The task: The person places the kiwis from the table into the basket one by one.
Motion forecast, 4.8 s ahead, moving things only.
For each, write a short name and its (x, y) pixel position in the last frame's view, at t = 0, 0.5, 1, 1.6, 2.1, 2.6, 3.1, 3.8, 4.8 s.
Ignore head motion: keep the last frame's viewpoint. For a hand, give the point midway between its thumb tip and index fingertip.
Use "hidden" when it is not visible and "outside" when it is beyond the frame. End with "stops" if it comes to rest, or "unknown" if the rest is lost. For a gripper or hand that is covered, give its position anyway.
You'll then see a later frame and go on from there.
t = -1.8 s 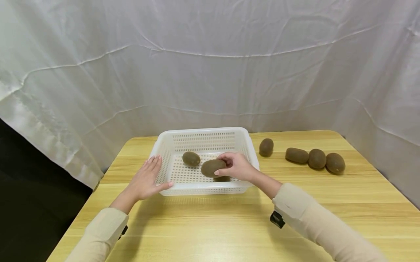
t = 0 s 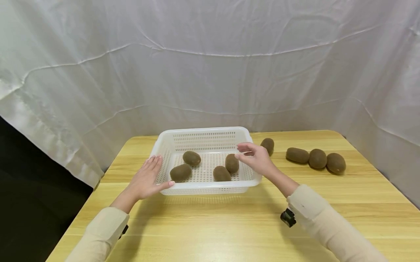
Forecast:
right hand: (238, 151) (255, 146) (267, 144) (269, 144) (269, 144) (269, 144) (268, 145) (271, 147) (277, 146)

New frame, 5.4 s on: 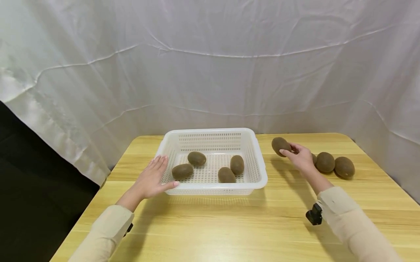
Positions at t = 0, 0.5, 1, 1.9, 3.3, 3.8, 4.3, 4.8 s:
brown kiwi: (281, 146) (281, 145) (275, 145) (251, 154) (213, 180) (191, 178) stops
right hand: (286, 145) (286, 144) (281, 143) (256, 155) (217, 173) (228, 165) (246, 158) (261, 154)

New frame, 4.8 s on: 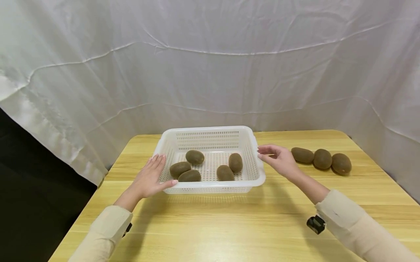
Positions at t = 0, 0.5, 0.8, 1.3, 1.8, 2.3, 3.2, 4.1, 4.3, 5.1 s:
brown kiwi: (302, 155) (302, 155) (302, 155) (302, 155) (302, 155) (302, 155) (301, 155) (296, 156) (294, 157) (288, 160)
right hand: (259, 152) (270, 152) (278, 155) (289, 158) (299, 156) (305, 152) (304, 149) (297, 153) (295, 154) (290, 158)

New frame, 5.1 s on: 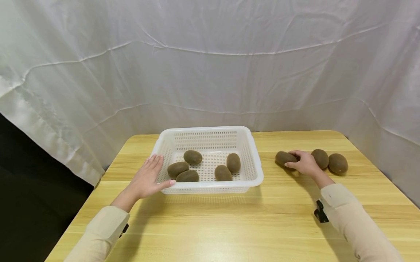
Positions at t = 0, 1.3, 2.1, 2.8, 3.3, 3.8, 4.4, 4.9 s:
brown kiwi: (286, 160) (282, 145) (273, 143) (250, 146) (234, 153) (221, 166) (211, 175) (210, 176)
right hand: (287, 158) (285, 143) (275, 141) (252, 146) (237, 153) (222, 165) (212, 174) (219, 167)

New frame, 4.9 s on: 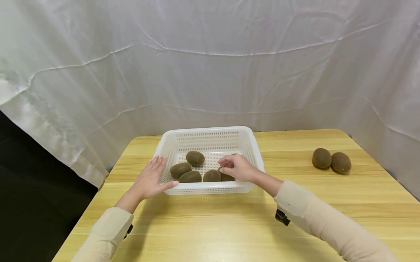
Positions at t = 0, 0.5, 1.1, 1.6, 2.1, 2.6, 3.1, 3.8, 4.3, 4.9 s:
right hand: (221, 167) (241, 155) (261, 150) (274, 155) (288, 156) (306, 156) (320, 154) (323, 154) stops

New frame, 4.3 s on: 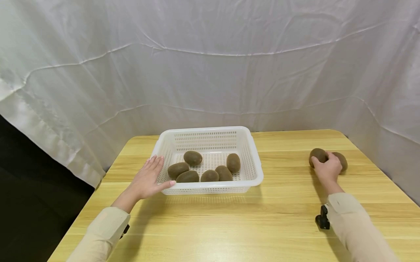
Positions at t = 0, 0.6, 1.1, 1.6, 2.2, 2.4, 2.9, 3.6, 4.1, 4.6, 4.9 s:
brown kiwi: (318, 157) (317, 157) (312, 156) (308, 157) (304, 158) (303, 159) (298, 158) (294, 151) (283, 146) (271, 145) (262, 147)
right hand: (322, 155) (321, 156) (315, 155) (311, 156) (306, 158) (306, 158) (301, 156) (296, 150) (287, 143) (276, 143) (266, 147)

